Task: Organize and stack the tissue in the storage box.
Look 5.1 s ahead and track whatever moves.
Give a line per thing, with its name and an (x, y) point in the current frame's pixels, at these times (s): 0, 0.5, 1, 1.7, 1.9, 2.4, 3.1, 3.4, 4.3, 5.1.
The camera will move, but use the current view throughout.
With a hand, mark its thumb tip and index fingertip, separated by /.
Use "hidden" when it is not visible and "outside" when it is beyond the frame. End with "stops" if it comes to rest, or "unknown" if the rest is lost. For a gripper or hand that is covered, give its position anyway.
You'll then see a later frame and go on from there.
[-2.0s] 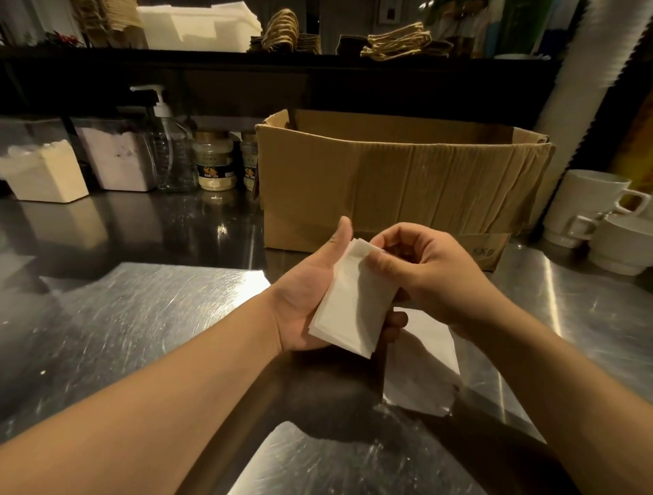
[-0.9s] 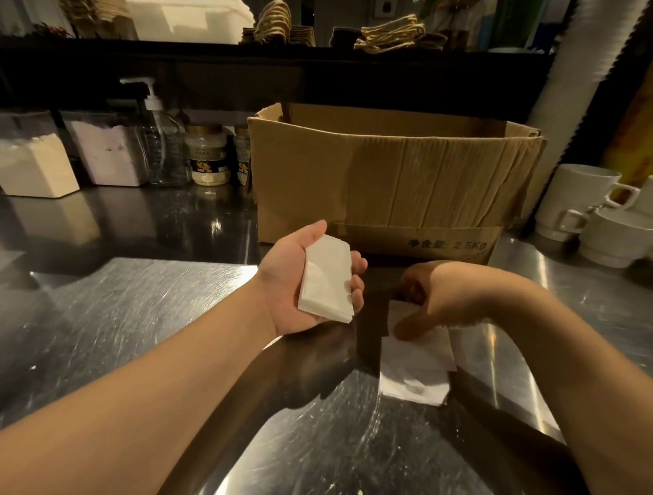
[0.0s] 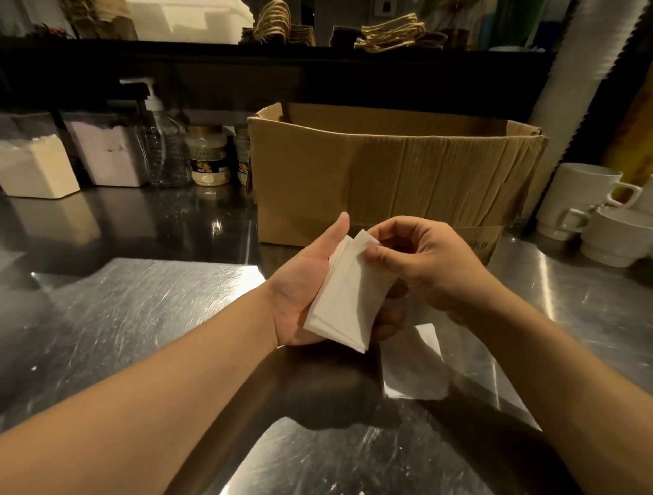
stack of white tissues: (335, 296) (328, 275) (332, 297) (330, 304) (323, 297) (326, 293) (333, 276) (331, 268) (359, 283) (356, 279)
folded white tissue: (413, 362) (411, 365) (389, 289) (373, 294) (352, 311) (366, 312) hidden hidden hidden hidden
left hand: (356, 220)/(389, 263) (345, 239)/(366, 255) (357, 249)/(378, 262) (354, 234)/(387, 264) (351, 234)/(381, 264) (352, 232)/(390, 266) (332, 219)/(382, 249) (322, 210)/(368, 240) (361, 305)/(352, 249) (358, 293)/(350, 263)
right hand: (363, 249)/(362, 242) (407, 361)/(394, 337) (377, 290)/(362, 251) (401, 266)/(385, 273) (367, 269)/(359, 262) (375, 260)/(380, 264) (316, 322)/(326, 251) (320, 307)/(317, 233) (364, 294)/(372, 275) (366, 286)/(373, 261)

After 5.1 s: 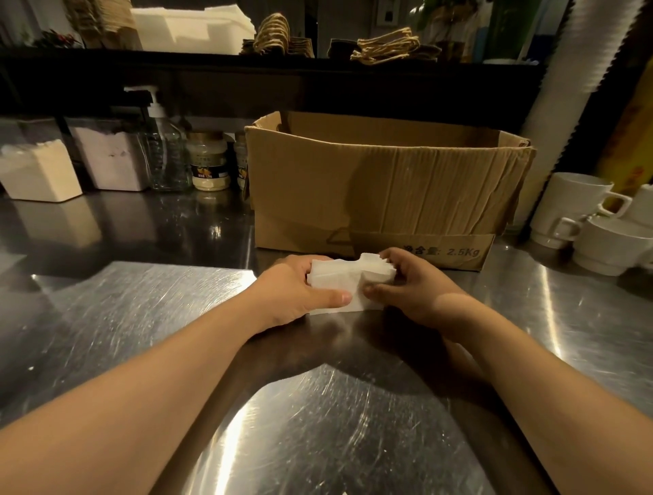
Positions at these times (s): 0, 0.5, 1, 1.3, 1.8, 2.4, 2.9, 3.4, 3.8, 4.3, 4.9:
stack of white tissues: (349, 285) (352, 290) (352, 289) (352, 251) (323, 279) (327, 305) (327, 313) (327, 313) (329, 310) (350, 274) (351, 278)
left hand: (350, 298)/(343, 268) (352, 305)/(347, 277) (351, 298)/(344, 283) (349, 252)/(343, 242) (340, 259)/(361, 250) (347, 305)/(370, 279) (347, 316)/(375, 290) (350, 315)/(376, 294) (350, 316)/(377, 296) (337, 297)/(340, 283) (351, 298)/(338, 266)
right hand: (358, 291)/(366, 267) (359, 292)/(365, 280) (357, 289)/(360, 273) (365, 260)/(355, 265) (328, 325)/(347, 211) (351, 273)/(341, 243) (349, 290)/(343, 270) (356, 286)/(351, 273) (356, 282)/(351, 271) (366, 261)/(364, 251) (353, 288)/(377, 265)

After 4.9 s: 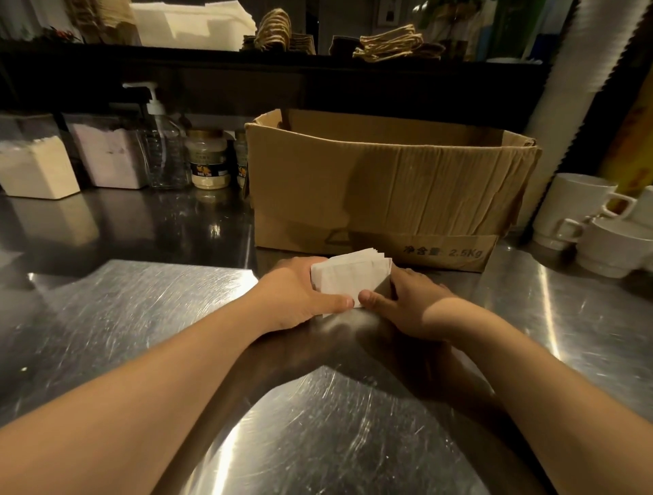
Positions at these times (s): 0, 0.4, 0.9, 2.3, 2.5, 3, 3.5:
stack of white tissues: (352, 279) (356, 287) (355, 271) outside outside (196, 10) (206, 28)
left hand: (353, 299)/(340, 266) (351, 300)/(351, 279) (343, 275)/(344, 263) outside outside (185, 1)/outside (202, 19)/(214, 33)
right hand: (354, 289)/(379, 265) (359, 304)/(359, 277) (368, 278)/(368, 262) outside outside outside/(199, 0) (220, 14)/(221, 22)

